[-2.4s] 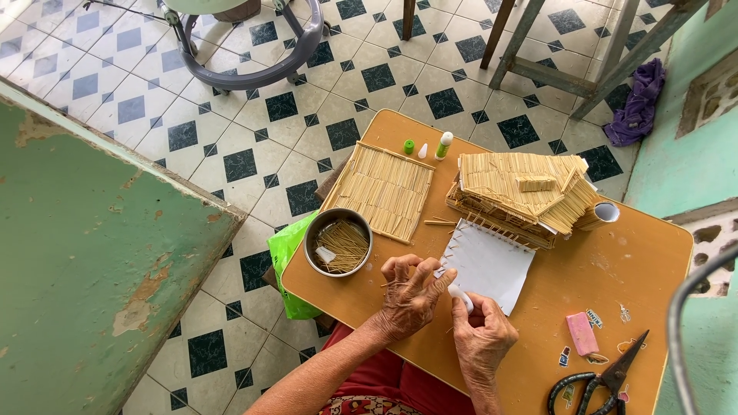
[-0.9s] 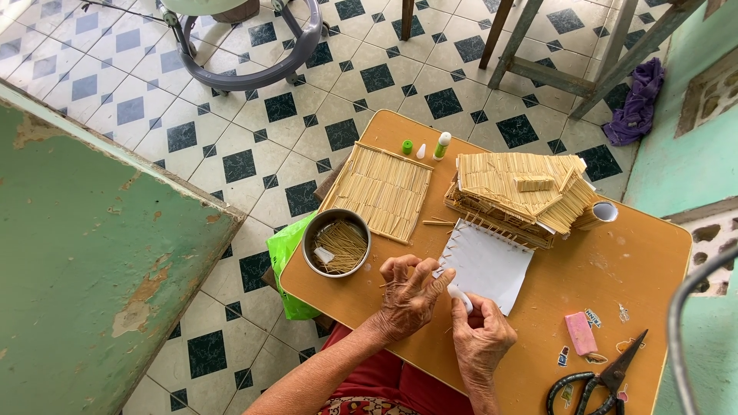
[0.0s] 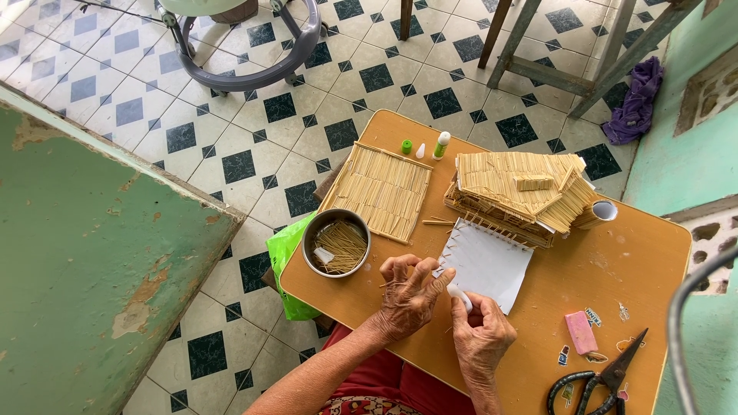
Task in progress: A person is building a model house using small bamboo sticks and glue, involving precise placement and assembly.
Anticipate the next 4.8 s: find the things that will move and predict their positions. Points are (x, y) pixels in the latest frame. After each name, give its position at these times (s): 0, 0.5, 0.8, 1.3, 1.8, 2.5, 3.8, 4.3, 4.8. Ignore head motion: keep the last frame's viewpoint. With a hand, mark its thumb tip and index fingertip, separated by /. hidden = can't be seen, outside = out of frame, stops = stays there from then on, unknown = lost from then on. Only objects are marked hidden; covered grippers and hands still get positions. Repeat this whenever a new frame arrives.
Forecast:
small white glue bottle: (460, 296) (463, 298) (467, 299) (465, 299) (465, 300) (466, 300) (527, 310) (541, 289) (544, 304)
right hand: (453, 295)/(462, 298) (460, 298)/(466, 298) (465, 299)/(472, 297) (461, 299)/(470, 296) (460, 301)/(470, 297) (461, 301)/(471, 297) (526, 319)/(535, 313) (539, 297)/(549, 304) (534, 303)/(546, 313)

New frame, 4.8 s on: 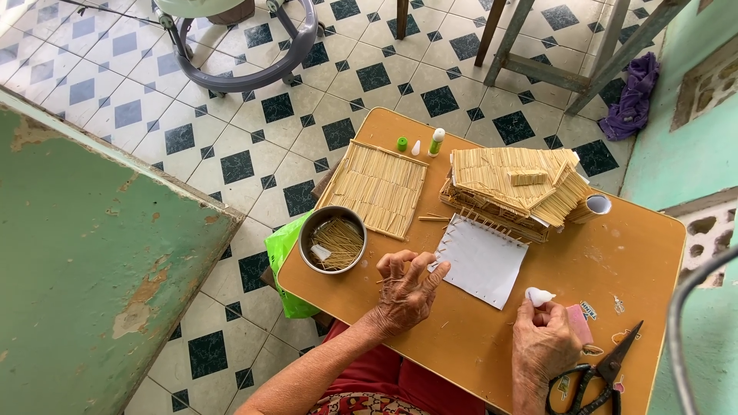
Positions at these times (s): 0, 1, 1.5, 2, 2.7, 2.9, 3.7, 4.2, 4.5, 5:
small white glue bottle: (539, 297) (554, 295) stops
left hand: (428, 274)/(448, 266) (430, 275)/(446, 265) (431, 274)/(444, 265) (430, 276)/(443, 264) (426, 274)/(441, 261) (425, 275)/(441, 262) (342, 252)/(351, 233) (344, 241)/(349, 234) (377, 278)/(384, 268) (380, 298)/(378, 293)
right hand: (529, 297)/(541, 307) (463, 291)/(471, 285) (443, 270)/(449, 270) (444, 267)/(446, 268) (444, 273)/(447, 269) (450, 280)/(456, 275) (481, 341)/(484, 338) (471, 348)/(476, 344) (428, 323)/(431, 310) (399, 289)/(392, 288)

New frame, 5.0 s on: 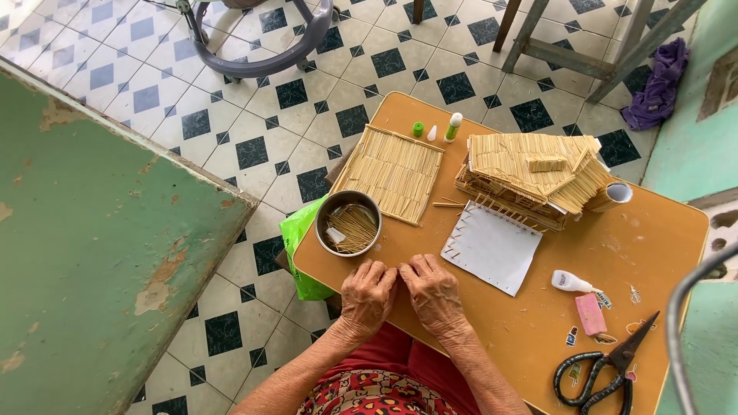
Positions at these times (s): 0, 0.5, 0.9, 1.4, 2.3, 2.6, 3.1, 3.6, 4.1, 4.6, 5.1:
thin bamboo stick: hidden hidden (405, 275) (412, 279) (466, 306) (467, 308) (466, 306) (463, 306) (470, 307) (473, 311) (475, 313)
left hand: (393, 280)/(391, 275) (395, 273)/(393, 279) (379, 273)/(389, 272) (401, 275)/(402, 279) (461, 306)/(470, 295) (466, 307)/(468, 299) (464, 298)/(463, 300) (463, 299)/(460, 301) (467, 299)/(467, 302) (468, 307)/(472, 307) (473, 306)/(472, 309)
right hand: (411, 272)/(405, 271) (411, 273)/(412, 277) (420, 273)/(416, 262) (418, 283)/(415, 275) (464, 304)/(465, 299) (463, 305)/(465, 300) (464, 305)/(468, 300) (463, 306)/(463, 300) (466, 307)/(467, 304) (474, 313)/(476, 310) (478, 314)/(480, 311)

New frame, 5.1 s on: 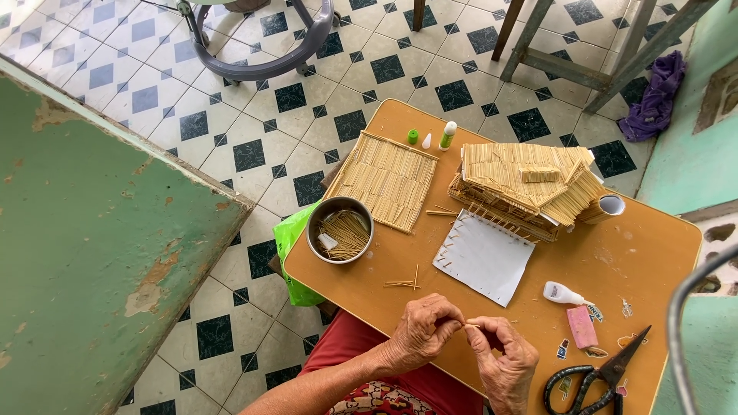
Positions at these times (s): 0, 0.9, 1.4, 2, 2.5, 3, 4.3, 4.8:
thin bamboo stick: (465, 326) (459, 274) (458, 272) (457, 270) (455, 269) (451, 272) hidden hidden
left hand: (462, 319)/(461, 322) (433, 296)/(443, 285) (431, 296)/(441, 282) (431, 295)/(444, 276) (433, 296)/(444, 268) (434, 297)/(445, 267) (436, 291)/(446, 272) (436, 290)/(445, 271)
right hand: (468, 327)/(470, 324) (463, 272)/(465, 271) (460, 270)/(465, 270) (460, 269)/(465, 268) (455, 269)/(458, 266) stops

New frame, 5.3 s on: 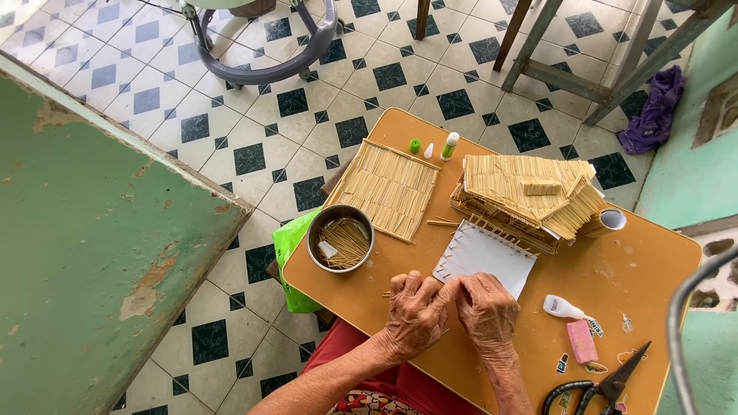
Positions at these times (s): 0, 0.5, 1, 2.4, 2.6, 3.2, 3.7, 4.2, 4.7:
right hand: (456, 279)/(459, 282) (461, 280)/(460, 278) (456, 279)/(460, 276) (457, 279)/(460, 277) (470, 284)/(476, 279) (560, 311)/(572, 292) (565, 316)/(559, 294) (553, 315)/(552, 292) (486, 296)/(493, 286)

